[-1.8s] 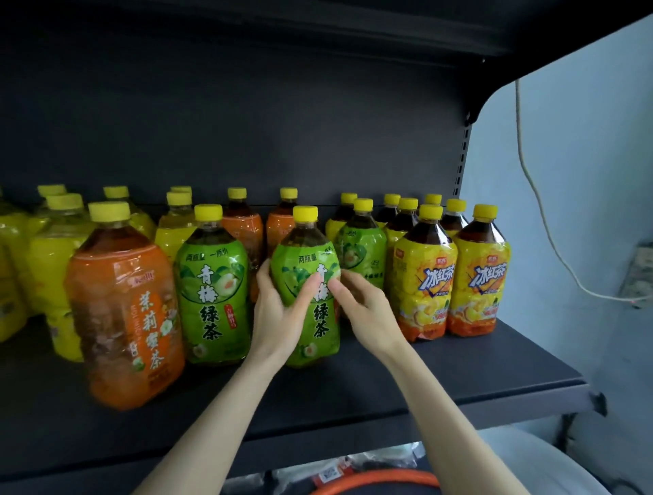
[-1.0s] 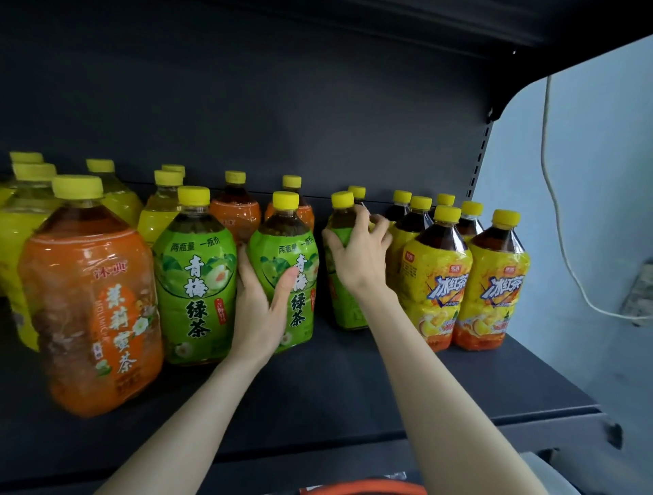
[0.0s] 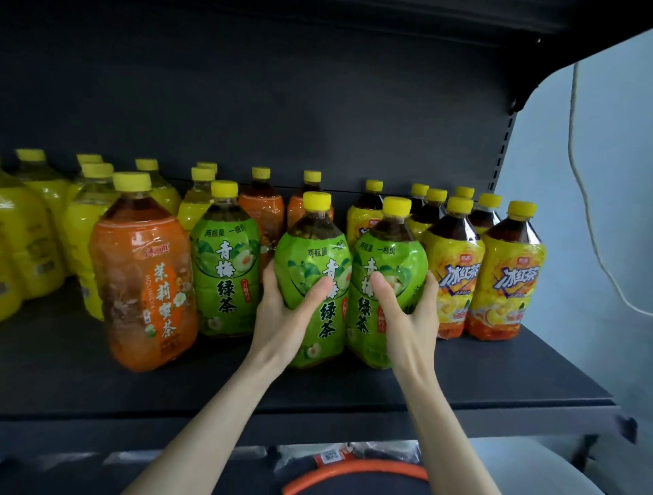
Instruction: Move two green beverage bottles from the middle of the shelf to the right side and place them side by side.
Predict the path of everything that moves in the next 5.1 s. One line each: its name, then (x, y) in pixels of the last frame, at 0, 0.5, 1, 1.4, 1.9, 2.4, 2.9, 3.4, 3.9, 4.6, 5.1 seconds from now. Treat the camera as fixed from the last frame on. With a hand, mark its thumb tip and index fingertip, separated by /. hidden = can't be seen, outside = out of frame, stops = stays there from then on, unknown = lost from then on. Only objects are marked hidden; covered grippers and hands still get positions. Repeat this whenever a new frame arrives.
green plum tea bottle: (313, 286) (200, 365) hidden hidden outside outside outside outside outside outside outside
green plum tea bottle: (387, 288) (335, 334) outside outside outside outside outside outside outside outside outside
left hand: (332, 282)/(296, 248) (204, 352)/(201, 298) unknown
right hand: (369, 275)/(403, 256) (346, 312)/(340, 286) outside outside outside outside outside outside outside outside outside

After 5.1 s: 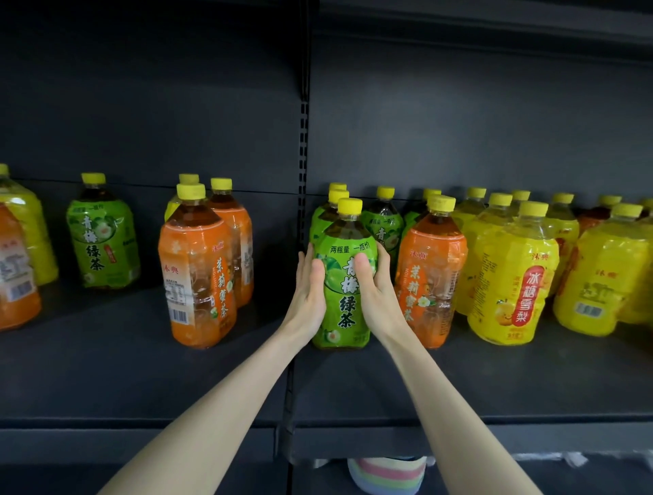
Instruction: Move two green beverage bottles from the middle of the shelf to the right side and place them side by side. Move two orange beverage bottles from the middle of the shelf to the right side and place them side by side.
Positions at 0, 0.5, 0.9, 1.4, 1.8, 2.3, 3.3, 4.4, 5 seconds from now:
orange jasmine tea bottle: (431, 276) (431, 276) (431, 276) (431, 276) (430, 277) (413, 305) (262, 298) outside outside
orange jasmine tea bottle: (198, 272) (198, 272) (198, 272) (198, 272) (198, 272) (198, 272) (173, 289) outside outside
left hand: (315, 253)/(308, 240) (318, 251)/(319, 244) (319, 251)/(321, 246) (355, 291)/(315, 261) (353, 293)/(316, 262) (297, 299)/(277, 287) (153, 302)/(156, 269) outside/(567, 430) outside
right hand: (356, 255)/(368, 235) (355, 252)/(372, 233) (353, 251)/(373, 232) (413, 275)/(431, 261) (410, 284)/(457, 256) (401, 319)/(437, 273) (234, 302)/(288, 277) outside outside

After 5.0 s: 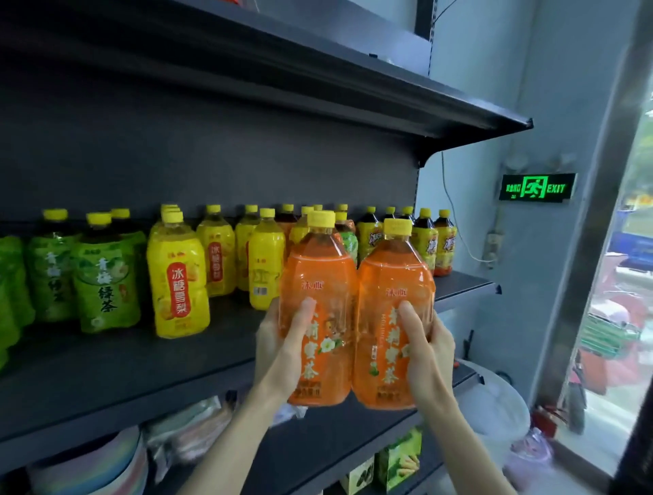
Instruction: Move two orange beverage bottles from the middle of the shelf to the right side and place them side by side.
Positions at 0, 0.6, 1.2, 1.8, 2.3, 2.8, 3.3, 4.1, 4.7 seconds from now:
orange jasmine tea bottle: (394, 319) (414, 260) (407, 256) (372, 247) (358, 246) (354, 246) (353, 233) stops
orange jasmine tea bottle: (318, 314) (381, 264) (388, 261) (381, 258) (379, 257) (378, 257) (381, 259) (371, 252) (372, 251)
left hand: (311, 300)/(308, 283) (385, 255)/(368, 250) (395, 253)/(375, 251) (391, 254)/(367, 253) (393, 254)/(356, 250) (393, 254)/(355, 250) (382, 254)/(361, 253) (368, 253)/(349, 240) (370, 254)/(349, 241)
right hand: (399, 309)/(392, 309) (419, 251)/(411, 256) (412, 247)/(401, 251) (379, 240)/(370, 239) (363, 242)/(361, 238) (359, 243)/(361, 239) (392, 253)/(378, 244) (378, 245)/(373, 237) (379, 243)/(375, 238)

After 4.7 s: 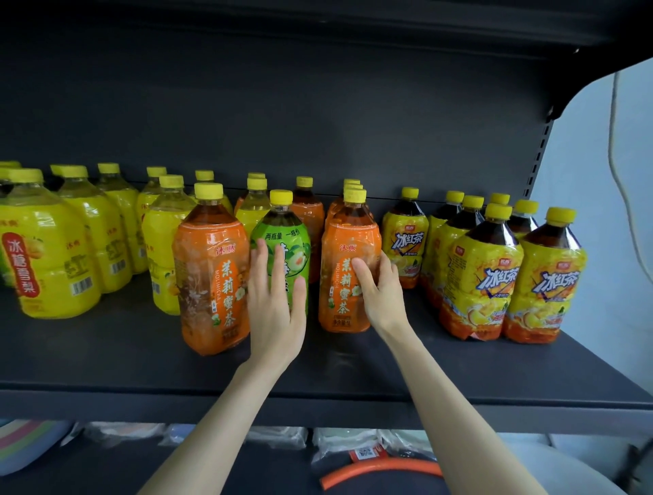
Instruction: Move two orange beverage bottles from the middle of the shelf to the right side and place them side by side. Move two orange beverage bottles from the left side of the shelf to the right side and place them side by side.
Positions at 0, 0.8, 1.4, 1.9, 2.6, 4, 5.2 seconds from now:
green plum tea bottle: (281, 257) (281, 257) (270, 264) (226, 269) (179, 263) (162, 275) (163, 272)
orange jasmine tea bottle: (212, 276) (206, 274) (180, 266) (125, 277) (74, 290) (232, 277) (232, 275)
left hand: (299, 274)/(279, 242) (227, 279)/(172, 243) (192, 274)/(163, 242) (121, 286)/(118, 247) (40, 297)/(80, 260) (174, 277)/(143, 255) outside
right hand: (354, 256)/(372, 245) (270, 267)/(300, 248) (239, 254)/(307, 238) (201, 251)/(264, 237) (183, 261)/(207, 245) (221, 270)/(252, 254) (61, 292)/(84, 277)

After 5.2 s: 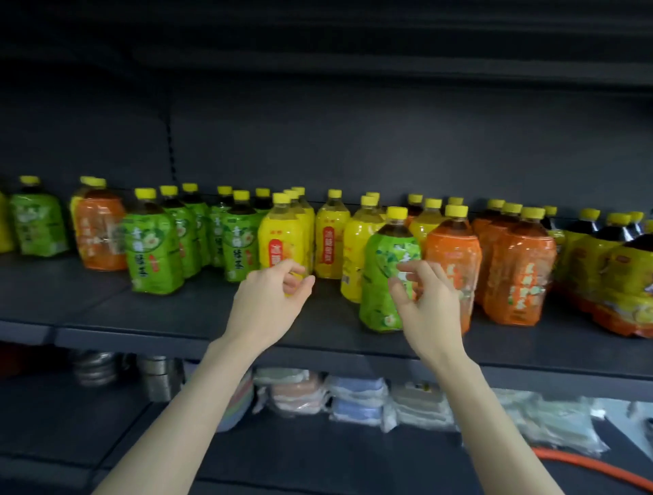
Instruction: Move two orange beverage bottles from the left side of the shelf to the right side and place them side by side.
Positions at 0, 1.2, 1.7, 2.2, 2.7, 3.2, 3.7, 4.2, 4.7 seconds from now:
orange jasmine tea bottle: (101, 228) (101, 228) (99, 226) (30, 231) outside outside (61, 395) (441, 353) (595, 323)
orange jasmine tea bottle: hidden outside outside outside outside outside outside (278, 291) (508, 281)
left hand: (313, 276)/(308, 273) outside outside outside outside outside outside/(60, 285) (340, 288)/(356, 266) (526, 278)/(503, 268)
right hand: (392, 277)/(395, 268) (44, 223)/(55, 221) (63, 221)/(110, 201) outside/(39, 200) outside/(5, 225) outside outside/(50, 378) (408, 313)/(435, 339) (612, 292)/(591, 310)

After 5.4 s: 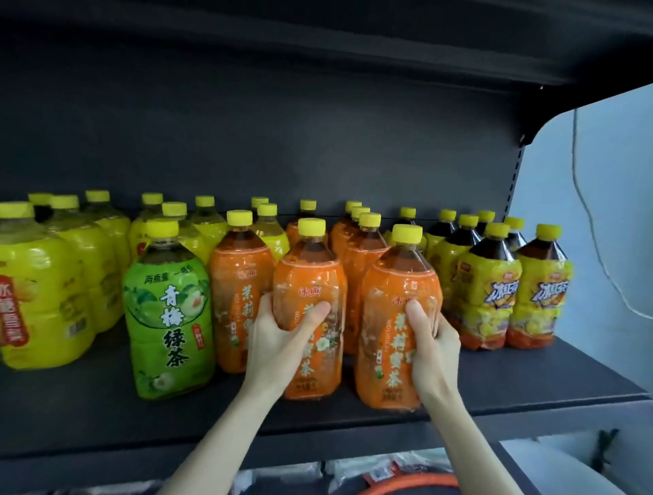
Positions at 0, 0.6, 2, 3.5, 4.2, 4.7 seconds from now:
orange jasmine tea bottle: (399, 322) (391, 316) (389, 316) (312, 312) (308, 289) (310, 287)
orange jasmine tea bottle: (309, 314) (308, 293) (307, 279) (293, 235) stops
left hand: (332, 305)/(301, 286) (318, 281)/(305, 273) (311, 287)/(280, 267) (303, 296)/(287, 274) (319, 274)/(282, 258) (323, 276)/(287, 258)
right hand: (407, 304)/(398, 309) (398, 297)/(406, 293) (401, 300)/(406, 293) (335, 288)/(331, 287) (356, 275)/(387, 254) (357, 277)/(386, 254)

